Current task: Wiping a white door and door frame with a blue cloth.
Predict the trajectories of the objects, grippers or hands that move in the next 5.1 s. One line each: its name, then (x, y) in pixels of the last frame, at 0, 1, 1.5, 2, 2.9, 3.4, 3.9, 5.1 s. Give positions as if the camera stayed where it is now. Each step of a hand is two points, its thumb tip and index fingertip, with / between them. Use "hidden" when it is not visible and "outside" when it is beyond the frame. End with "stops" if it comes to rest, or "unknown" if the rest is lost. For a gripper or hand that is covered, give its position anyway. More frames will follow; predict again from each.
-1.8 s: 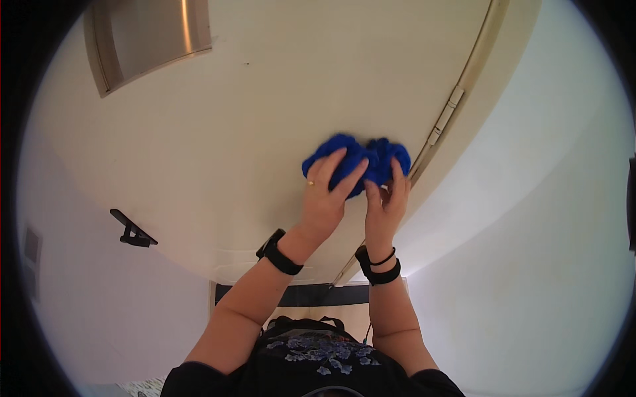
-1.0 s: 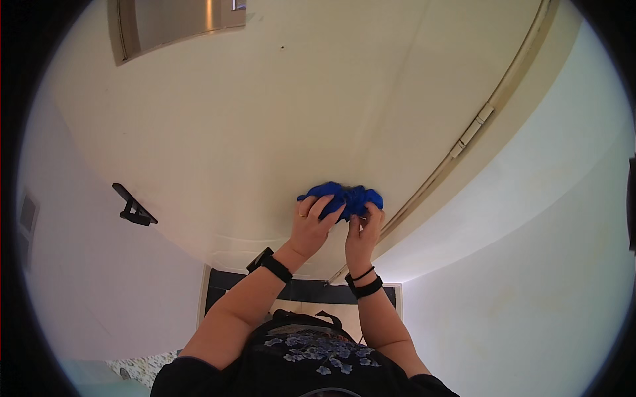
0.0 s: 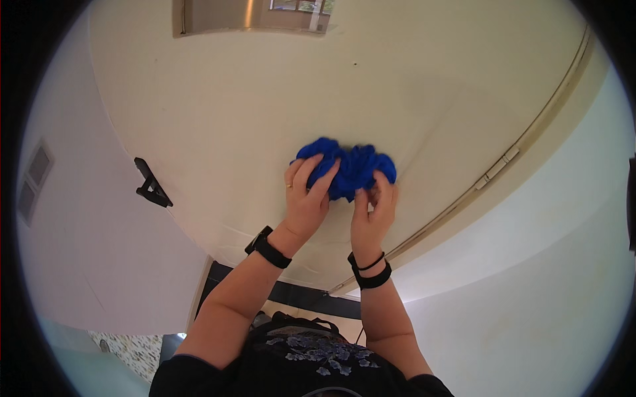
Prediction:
blue cloth: (345, 168) (314, 117) (295, 173) (281, 185) (253, 170) (243, 174) (220, 101) (198, 125)
left hand: (323, 185)/(342, 164) (285, 141)/(300, 102) (281, 186)/(280, 166) (263, 202)/(261, 177) (248, 185)/(241, 162) (245, 197)/(227, 168) (234, 113)/(208, 90) (213, 133)/(182, 114)
right hand: (364, 190)/(377, 172) (335, 155)/(354, 130) (312, 192)/(317, 176) (295, 204)/(302, 186) (271, 195)/(271, 176) (263, 199)/(263, 176) (255, 142)/(253, 111) (232, 161)/(226, 135)

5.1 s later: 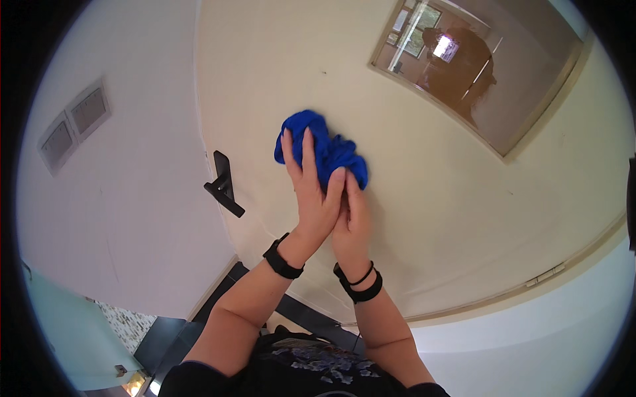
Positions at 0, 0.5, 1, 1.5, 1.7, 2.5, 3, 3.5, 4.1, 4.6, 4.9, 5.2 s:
blue cloth: (322, 150) (293, 177) (277, 194) (274, 143) (261, 162) (243, 105) (226, 139) (251, 172) (234, 165) (261, 189) (247, 174) (223, 181)
left hand: (340, 169)/(310, 131) (309, 188)/(280, 164) (286, 202)/(262, 186) (289, 155)/(263, 130) (272, 171)/(248, 153) (261, 110)/(235, 89) (228, 138)/(215, 133) (265, 177)/(241, 163) (237, 165)/(223, 163) (270, 192)/(252, 187) (256, 182)/(234, 169) (232, 184)/(214, 174)
right hand: (343, 200)/(347, 173) (319, 215)/(315, 192) (299, 224)/(293, 203) (301, 184)/(298, 160) (287, 196)/(279, 174) (268, 150)/(268, 120) (246, 166)/(238, 144) (271, 205)/(269, 186) (255, 191)/(249, 174) (278, 217)/(277, 201) (265, 199)/(263, 184) (238, 199)/(236, 184)

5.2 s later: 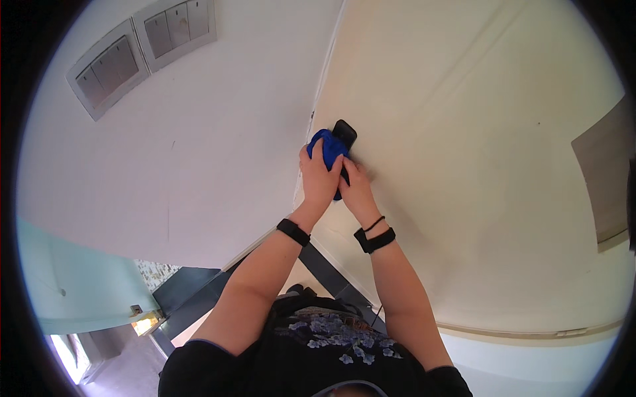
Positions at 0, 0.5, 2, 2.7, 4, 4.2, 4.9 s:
blue cloth: (330, 151) (343, 176) (389, 189) (352, 179) (318, 160) (336, 189) (295, 165)
left hand: (342, 158)/(321, 139) (360, 191)/(349, 171) (395, 203)/(392, 180) (361, 194)/(359, 180) (339, 180)/(329, 163) (347, 207)/(345, 189) (305, 173)/(289, 163)
right hand: (343, 175)/(346, 158) (361, 210)/(364, 196) (405, 212)/(411, 195) (369, 219)/(374, 195) (363, 214)/(363, 194) (365, 212)/(362, 197) (368, 214)/(365, 199)

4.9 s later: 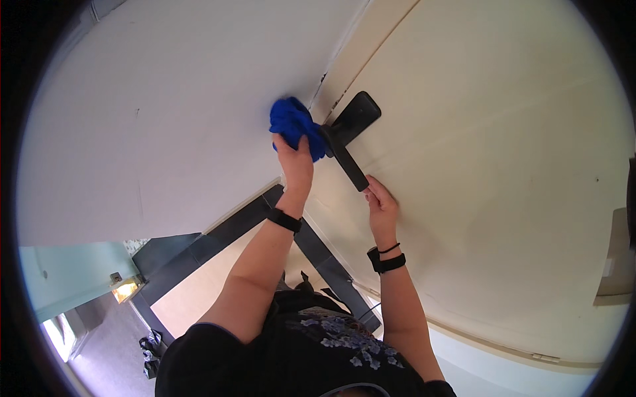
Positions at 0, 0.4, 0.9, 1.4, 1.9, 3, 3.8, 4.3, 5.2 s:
blue cloth: (296, 127) (334, 169) (358, 150) (338, 179) (410, 181) (385, 198) (368, 204) (370, 203) (442, 199)
left hand: (306, 137)/(289, 124) (350, 185)/(340, 161) (368, 167)/(358, 146) (348, 183)/(340, 166) (411, 198)/(406, 177) (383, 203)/(374, 192) (360, 206)/(355, 197) (366, 204)/(356, 196) (444, 211)/(452, 204)
right hand: (373, 193)/(372, 176) (371, 191)/(372, 174) (366, 192)/(381, 166) (353, 203)/(361, 183) (417, 214)/(438, 195) (390, 228)/(402, 208) (379, 230)/(382, 215) (378, 232)/(384, 218) (436, 254)/(441, 236)

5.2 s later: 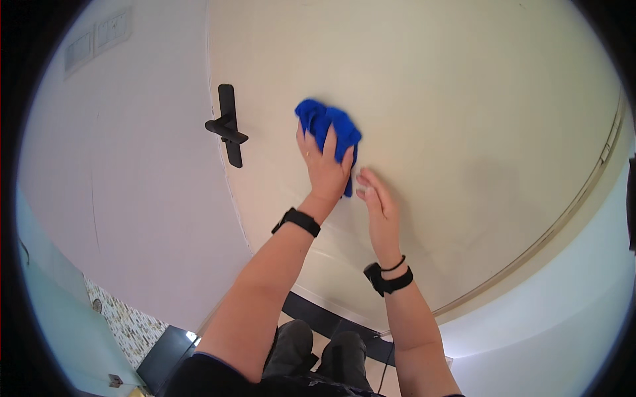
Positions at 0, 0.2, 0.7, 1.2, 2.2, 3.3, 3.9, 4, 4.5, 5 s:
blue cloth: (331, 131) (326, 176) (350, 165) (389, 125) (453, 154) (485, 220) (498, 249) (515, 230) (482, 261) (516, 258)
left hand: (354, 149)/(337, 123) (350, 190)/(330, 169) (365, 183)/(358, 159) (406, 152)/(406, 123) (452, 188)/(481, 171) (472, 238)/(495, 239) (474, 257)/(504, 265) (492, 234)/(523, 238) (467, 274)/(482, 271) (498, 271)/(520, 269)
right hand: (372, 188)/(367, 170) (377, 221)/(372, 209) (395, 237)/(392, 229) (413, 237)/(409, 228) (435, 251)/(432, 244) (491, 255)/(507, 241) (500, 267)/(513, 257) (515, 254)/(533, 242) (476, 280)/(490, 270) (507, 282)/(526, 271)

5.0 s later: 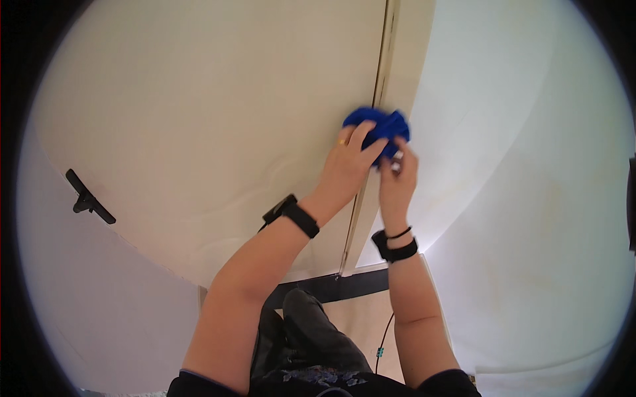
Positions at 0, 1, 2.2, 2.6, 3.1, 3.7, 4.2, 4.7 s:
blue cloth: (378, 133) (361, 192) (338, 191) (342, 199) (337, 166) (315, 154) (312, 207) (288, 151)
left hand: (366, 157)/(387, 139) (361, 201)/(367, 192) (343, 204)/(348, 188) (335, 214)/(312, 206) (327, 205)/(330, 202) (312, 161)/(304, 150) (304, 213)/(296, 216) (296, 170)/(284, 136)
right hand: (387, 161)/(402, 138) (369, 203)/(383, 186) (354, 195)/(363, 183) (346, 198)/(355, 195) (346, 156)/(357, 148) (322, 173)/(334, 147) (314, 217)/(325, 204) (315, 157)/(313, 135)

